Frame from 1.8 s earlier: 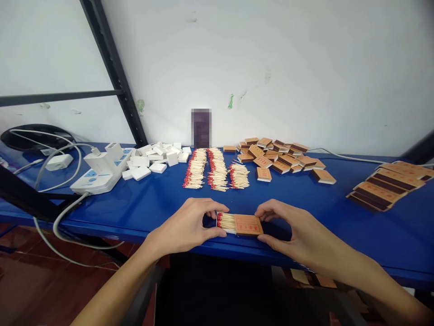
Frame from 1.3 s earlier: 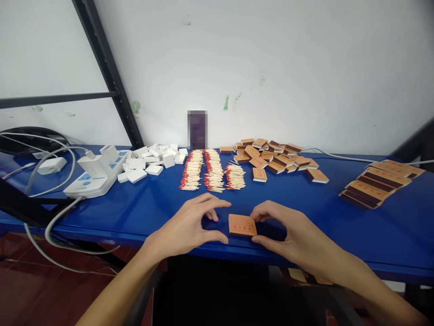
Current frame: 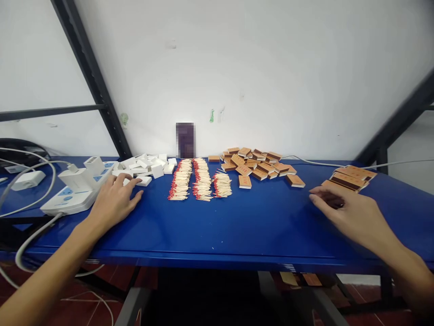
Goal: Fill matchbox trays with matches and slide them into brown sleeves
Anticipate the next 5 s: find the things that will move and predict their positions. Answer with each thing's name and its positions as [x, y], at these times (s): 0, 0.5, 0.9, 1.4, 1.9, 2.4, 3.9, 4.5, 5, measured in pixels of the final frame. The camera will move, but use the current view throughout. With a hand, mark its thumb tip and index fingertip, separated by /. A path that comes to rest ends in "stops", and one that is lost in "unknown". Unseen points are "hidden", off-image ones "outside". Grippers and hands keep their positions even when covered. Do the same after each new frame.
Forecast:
white matchbox tray: [126, 183] [129, 186] [187, 225] [215, 217] stops
left hand: [143, 190]/[139, 180] [146, 200]/[149, 191] [179, 237]/[193, 229] [209, 214]/[220, 210] [198, 193]/[202, 195] [199, 200]/[200, 201] [212, 205]/[209, 206] [201, 196]/[203, 197] [203, 198]/[202, 198]
right hand: [310, 197]/[310, 196] [296, 198]/[292, 198] [246, 192]/[237, 181] [228, 200]/[229, 196] [229, 196]/[230, 200] [227, 211]/[230, 215] [229, 195]/[227, 196] [227, 201]/[227, 205] [228, 196]/[227, 199]

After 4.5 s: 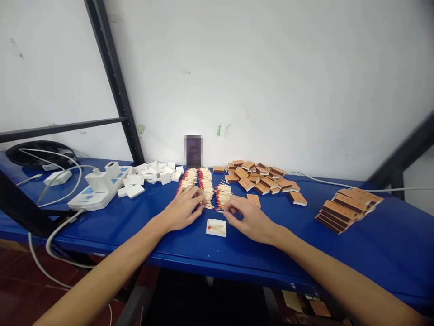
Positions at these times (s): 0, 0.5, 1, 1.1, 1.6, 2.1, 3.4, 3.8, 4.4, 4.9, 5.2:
left hand: [203, 205]/[205, 206] [205, 207]/[205, 207] [206, 208]/[205, 208] [206, 208]/[205, 209] [211, 212]/[210, 214] [204, 208]/[203, 209] [210, 216]/[212, 217] [216, 220]/[215, 218] [212, 219]/[214, 221] [201, 203]/[202, 205] [202, 207]/[201, 209]
right hand: [226, 212]/[227, 216] [229, 207]/[228, 210] [229, 208]/[231, 212] [227, 210]/[229, 214] [231, 209]/[230, 210] [229, 211]/[231, 214] [230, 211]/[233, 216] [225, 218]/[230, 225] [224, 237]/[221, 226] [227, 226]/[222, 217] [226, 236]/[220, 225]

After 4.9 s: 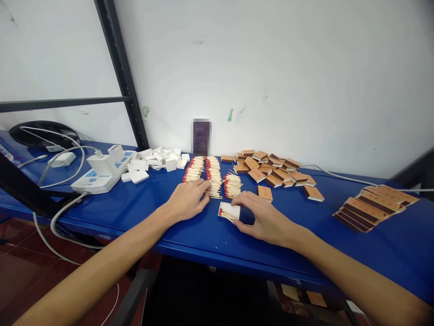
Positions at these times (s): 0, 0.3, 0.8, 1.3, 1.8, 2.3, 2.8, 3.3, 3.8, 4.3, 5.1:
left hand: [208, 192]/[208, 195] [208, 197]/[207, 199] [209, 198]/[208, 199] [214, 196]/[212, 199] [214, 197]/[216, 199] [219, 218]/[223, 208] [220, 206]/[216, 201] [211, 197]/[210, 199] [212, 197]/[210, 196] [212, 196]/[210, 199] [213, 200]/[218, 200]
right hand: [236, 217]/[231, 208] [234, 228]/[228, 216] [234, 223]/[224, 220] [232, 226]/[229, 217] [240, 200]/[239, 202] [239, 201]/[242, 206] [237, 204]/[238, 207] [239, 200]/[239, 203] [239, 199]/[238, 201] [232, 204]/[233, 208] [240, 199]/[237, 200]

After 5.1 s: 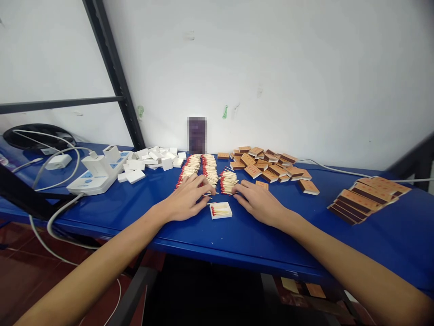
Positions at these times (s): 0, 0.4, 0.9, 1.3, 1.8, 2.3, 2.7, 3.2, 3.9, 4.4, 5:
left hand: [210, 197]/[214, 197] [212, 203]/[216, 206] [212, 206]/[218, 208] [211, 203]/[210, 206] [213, 193]/[212, 198] [205, 196]/[206, 196] [214, 202]/[213, 204] [206, 198]/[207, 198] [216, 195]/[219, 191] [206, 190]/[203, 190] [209, 193]/[206, 195]
right hand: [236, 195]/[234, 197] [235, 195]/[237, 198] [227, 203]/[226, 207] [231, 221]/[226, 210] [222, 216]/[222, 202] [235, 196]/[232, 197] [235, 195]/[236, 199] [231, 198]/[233, 203] [235, 194]/[235, 198] [226, 201]/[228, 206] [234, 194]/[235, 198]

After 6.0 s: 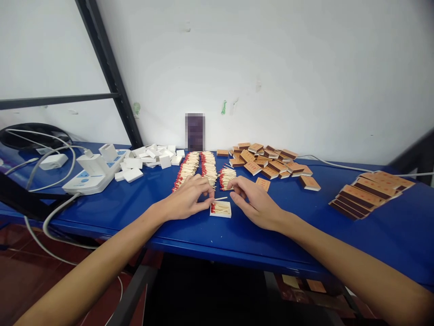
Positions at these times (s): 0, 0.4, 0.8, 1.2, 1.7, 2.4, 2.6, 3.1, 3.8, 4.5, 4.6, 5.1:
left hand: [214, 199]/[212, 202] [209, 190]/[209, 192] [213, 195]/[210, 198] [215, 194]/[209, 197] [205, 188]/[203, 189] [209, 188]/[206, 190] [219, 196]/[215, 197] [214, 190]/[213, 192] [207, 190]/[204, 192] [208, 193]/[208, 195] [208, 194]/[207, 195] [218, 200]/[216, 202]
right hand: [232, 193]/[229, 192] [234, 192]/[230, 195] [228, 198]/[229, 203] [226, 199]/[229, 206] [234, 191]/[232, 193] [230, 202]/[233, 205] [235, 197]/[235, 200] [236, 192]/[238, 197] [235, 190]/[236, 194] stops

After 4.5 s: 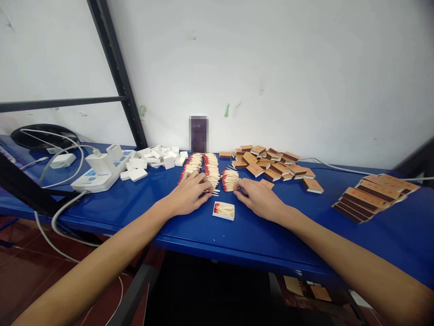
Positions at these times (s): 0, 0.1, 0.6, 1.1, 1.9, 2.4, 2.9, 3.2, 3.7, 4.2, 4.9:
left hand: [211, 193]/[211, 195] [211, 194]/[210, 195] [221, 199]/[219, 201] [209, 192]/[208, 192] [212, 190]/[207, 192] [218, 194]/[215, 197] [226, 223]/[220, 204] [219, 211]/[221, 200] [220, 210]/[225, 200] [220, 211]/[224, 204] [221, 214]/[223, 207]
right hand: [237, 192]/[236, 194] [236, 191]/[236, 195] [237, 193]/[237, 197] [235, 194]/[237, 198] [230, 201]/[233, 207] [238, 191]/[235, 193] [237, 192]/[234, 194] [234, 193]/[229, 195] [232, 213]/[229, 204] [230, 213]/[228, 205] [230, 204]/[228, 206]

